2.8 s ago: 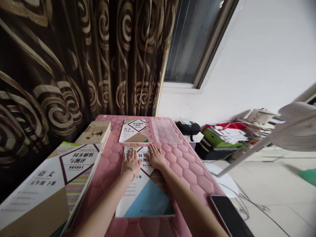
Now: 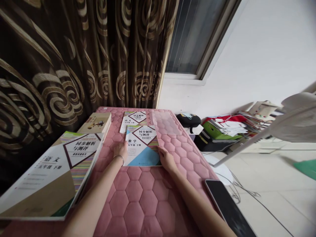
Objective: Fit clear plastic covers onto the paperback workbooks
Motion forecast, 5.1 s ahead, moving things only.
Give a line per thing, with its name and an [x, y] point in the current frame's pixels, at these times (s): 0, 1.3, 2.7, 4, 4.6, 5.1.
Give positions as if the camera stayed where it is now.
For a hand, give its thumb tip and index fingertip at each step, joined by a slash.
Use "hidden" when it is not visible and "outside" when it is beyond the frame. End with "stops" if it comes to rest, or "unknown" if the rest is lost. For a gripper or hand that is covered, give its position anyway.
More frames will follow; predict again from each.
left hand: [125, 146]/[127, 145] [133, 165]/[136, 161] [137, 166]/[140, 164] [127, 166]/[127, 164] [129, 165]/[132, 165] [124, 161]/[125, 162]
right hand: [160, 151]/[157, 147] [139, 167]/[140, 164] [142, 168]/[142, 164] [160, 167]/[159, 163] [153, 166]/[152, 163] [158, 152]/[157, 153]

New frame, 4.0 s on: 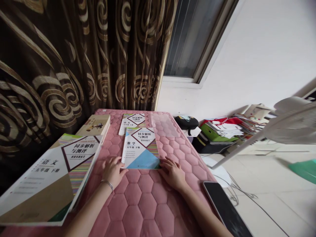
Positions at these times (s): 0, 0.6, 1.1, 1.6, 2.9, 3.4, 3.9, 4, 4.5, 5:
blue and white math workbook: [141, 147] [141, 147] [141, 147] [138, 153] [144, 150] stops
left hand: [126, 169]/[126, 167] [128, 168]/[131, 167] [123, 163]/[124, 165] [114, 161]/[116, 158] [125, 167]/[126, 158] [132, 167]/[131, 162] [134, 166]/[136, 165] [126, 166]/[127, 164] [115, 166]/[120, 164] [124, 168]/[126, 164]
right hand: [159, 169]/[158, 166] [152, 168]/[150, 166] [157, 154]/[156, 156] unknown

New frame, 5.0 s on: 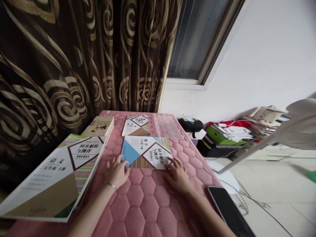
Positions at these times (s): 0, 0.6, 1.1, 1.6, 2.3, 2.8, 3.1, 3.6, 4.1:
blue and white math workbook: [146, 151] [146, 151] [146, 152] [146, 151] [144, 160] [138, 167] [140, 150] [143, 149] [142, 148]
left hand: [126, 169]/[129, 165] [130, 167]/[131, 164] [119, 166]/[123, 164] [134, 165]/[139, 165] [135, 171]/[138, 173] [117, 166]/[122, 163] [125, 149]/[125, 146] [127, 147]/[128, 147] [140, 163]/[144, 159]
right hand: [165, 173]/[163, 166] [158, 168]/[158, 164] [174, 168]/[170, 165] unknown

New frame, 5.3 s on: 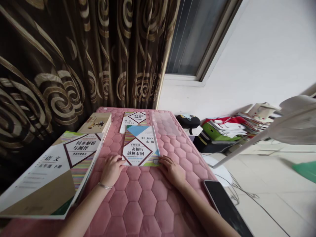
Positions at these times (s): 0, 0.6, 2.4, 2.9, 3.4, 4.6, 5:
blue and white math workbook: [141, 145] [140, 145] [143, 160] [141, 152] [143, 149] stops
left hand: [123, 165]/[127, 162] [131, 166]/[133, 163] unknown
right hand: [159, 165]/[156, 162] [150, 168]/[149, 161] [154, 173]/[151, 168] [151, 169]/[145, 164] [153, 166]/[148, 161] [162, 165]/[161, 165] [169, 164]/[164, 165]

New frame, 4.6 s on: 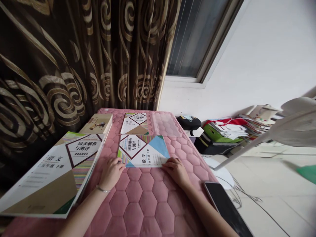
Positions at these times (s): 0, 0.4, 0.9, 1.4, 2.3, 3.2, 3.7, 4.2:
blue and white math workbook: [143, 151] [144, 151] [143, 150] [143, 150] [143, 150] [136, 179] [144, 161] [145, 162]
left hand: [124, 166]/[127, 167] [114, 167]/[125, 165] [140, 166]/[142, 168] [119, 167]/[128, 165] [146, 164]/[148, 167] [112, 181]/[118, 180] [125, 157]/[126, 152] [128, 153]/[127, 158]
right hand: [163, 166]/[161, 166] [170, 165]/[165, 166] [144, 166]/[145, 166] [166, 165]/[162, 164] [164, 158]/[164, 162] [150, 162]/[154, 163] unknown

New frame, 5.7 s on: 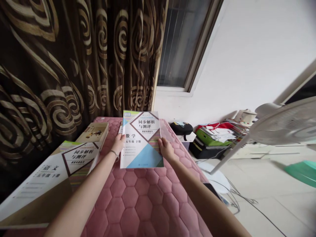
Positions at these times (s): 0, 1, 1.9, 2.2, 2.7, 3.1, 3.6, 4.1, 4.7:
blue and white math workbook: [142, 138] [122, 150] [67, 181] [68, 182] [66, 183] [59, 177] stops
left hand: [126, 135]/[125, 138] [103, 138]/[105, 142] [37, 167]/[38, 170] [38, 173]/[44, 176] unknown
right hand: [159, 139]/[158, 143] [140, 146]/[143, 153] [84, 172]/[85, 177] [86, 172]/[89, 172] [83, 172]/[79, 176] unknown

